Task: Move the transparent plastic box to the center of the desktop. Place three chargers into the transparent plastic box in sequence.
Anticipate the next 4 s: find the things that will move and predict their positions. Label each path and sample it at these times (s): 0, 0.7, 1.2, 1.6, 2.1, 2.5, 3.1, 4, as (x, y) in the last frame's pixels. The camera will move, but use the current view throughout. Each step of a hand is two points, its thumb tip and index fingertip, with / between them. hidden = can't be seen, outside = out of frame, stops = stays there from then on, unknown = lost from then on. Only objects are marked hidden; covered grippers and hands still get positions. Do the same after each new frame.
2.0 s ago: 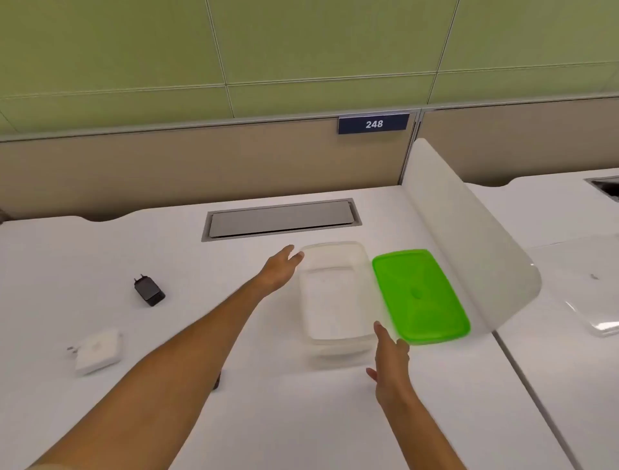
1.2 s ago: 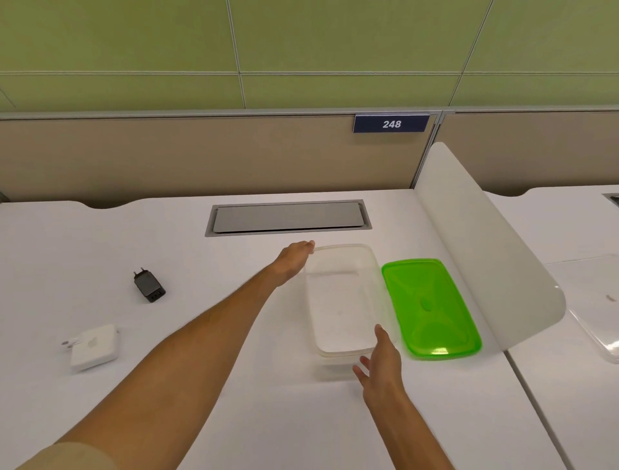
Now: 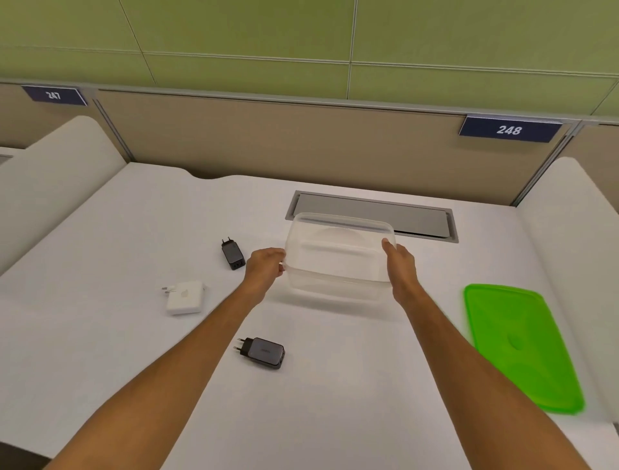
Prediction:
large dark gray charger: (263, 352) (263, 352) (263, 352) (263, 352) (263, 352) (266, 349) (269, 352) (321, 259)
left hand: (281, 259)/(288, 257) (281, 268)/(283, 264) (273, 276)/(273, 271) (253, 303)/(256, 296) (228, 319)/(228, 300) (249, 309)/(247, 285) (253, 313)/(252, 288) (253, 312)/(252, 288)
right hand: (385, 240)/(387, 246) (381, 251)/(383, 257) (372, 255)/(390, 243) (312, 305)/(309, 285) (259, 352)/(262, 324) (252, 359)/(262, 328) (265, 359)/(267, 336) (311, 262)/(322, 260)

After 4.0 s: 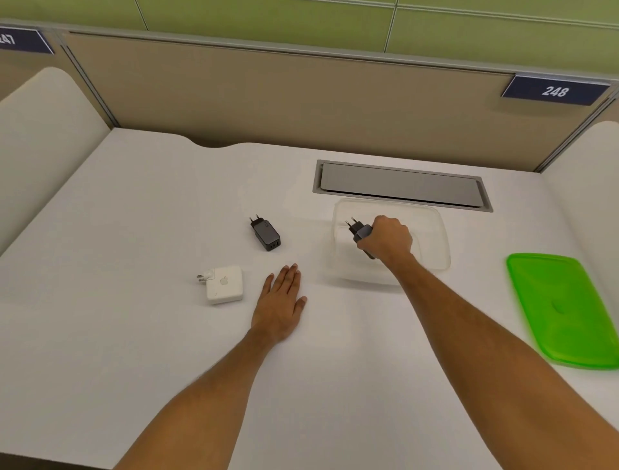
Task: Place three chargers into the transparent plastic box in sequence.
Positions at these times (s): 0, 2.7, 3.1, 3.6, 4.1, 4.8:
large dark gray charger: (365, 235) (366, 248) stops
white square charger: (224, 285) (264, 235) (375, 208) (400, 235) (397, 240) (397, 240)
right hand: (362, 240)/(375, 237) (271, 255)/(280, 210) (371, 229)/(392, 208) (395, 251)/(412, 240) (399, 256)/(411, 238) (298, 216)/(305, 210)

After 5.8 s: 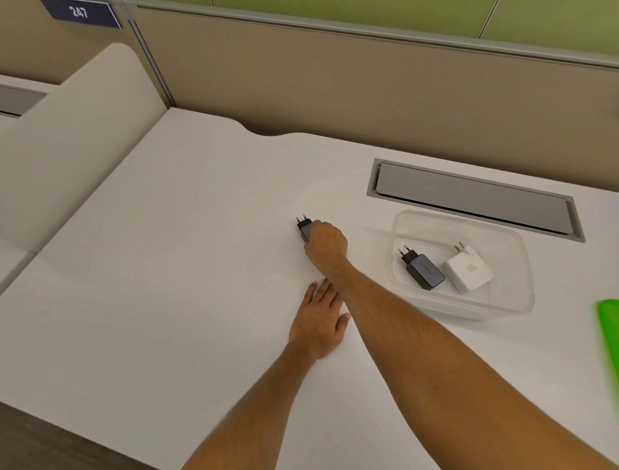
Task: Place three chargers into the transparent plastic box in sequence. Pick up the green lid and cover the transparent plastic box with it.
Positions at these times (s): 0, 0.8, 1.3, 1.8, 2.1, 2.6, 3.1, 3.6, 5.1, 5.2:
green plastic lid: (610, 332) (610, 332) (610, 332) (610, 332) (610, 332) (610, 332) (610, 332) (610, 332) outside outside
small black charger: (309, 232) (409, 200) (416, 263) (404, 269) (404, 268) (412, 275) stops
left hand: (347, 312)/(341, 284) (346, 311)/(341, 280) (346, 312)/(341, 281) (346, 312)/(341, 280) (345, 311)/(341, 280) (344, 312)/(339, 281) (346, 311)/(341, 281) (402, 337)/(392, 303) (575, 274)/(556, 243) (562, 267)/(543, 235)
right hand: (317, 240)/(319, 232) (407, 218)/(419, 206) (423, 284)/(431, 265) (417, 280)/(419, 268) (413, 275)/(419, 268) (439, 253)/(448, 248) (557, 286)/(559, 291) outside outside outside

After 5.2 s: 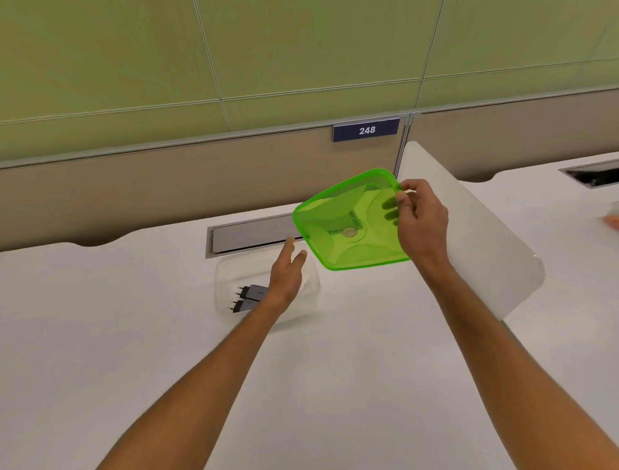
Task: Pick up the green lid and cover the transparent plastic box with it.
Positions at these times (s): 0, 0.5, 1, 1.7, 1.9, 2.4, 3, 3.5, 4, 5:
green plastic lid: (351, 223) (281, 242) (265, 274) (269, 278) (270, 279) (273, 281) (272, 283) (271, 280) stops
left hand: (302, 254)/(292, 239) (228, 261)/(217, 245) (218, 286)/(206, 276) (222, 287)/(212, 280) (216, 272)/(209, 270) (216, 257)/(221, 261) (215, 260)/(219, 258) (206, 261)/(211, 277) (214, 291)/(219, 315) (214, 293)/(221, 317)
right hand: (403, 195)/(397, 191) (326, 213)/(325, 207) (300, 253)/(307, 242) (302, 253)/(310, 245) (300, 242)/(307, 242) (301, 236)/(302, 249) (300, 236)/(302, 249) (306, 238)/(316, 258) (308, 267)/(326, 291) (315, 274)/(318, 302)

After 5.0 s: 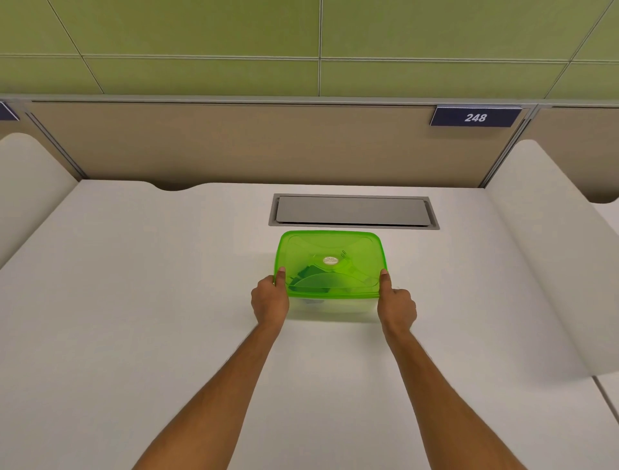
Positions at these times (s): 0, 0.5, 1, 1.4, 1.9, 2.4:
left hand: (280, 267)/(281, 292) (280, 267)/(282, 291) (281, 266)/(281, 292) (295, 263)/(271, 255) (342, 272)/(321, 240) (342, 272)/(321, 240)
right hand: (387, 271)/(382, 302) (377, 279)/(381, 302) (376, 278)/(376, 303) (374, 279)/(387, 290) (373, 282)/(383, 288) (375, 285)/(389, 288)

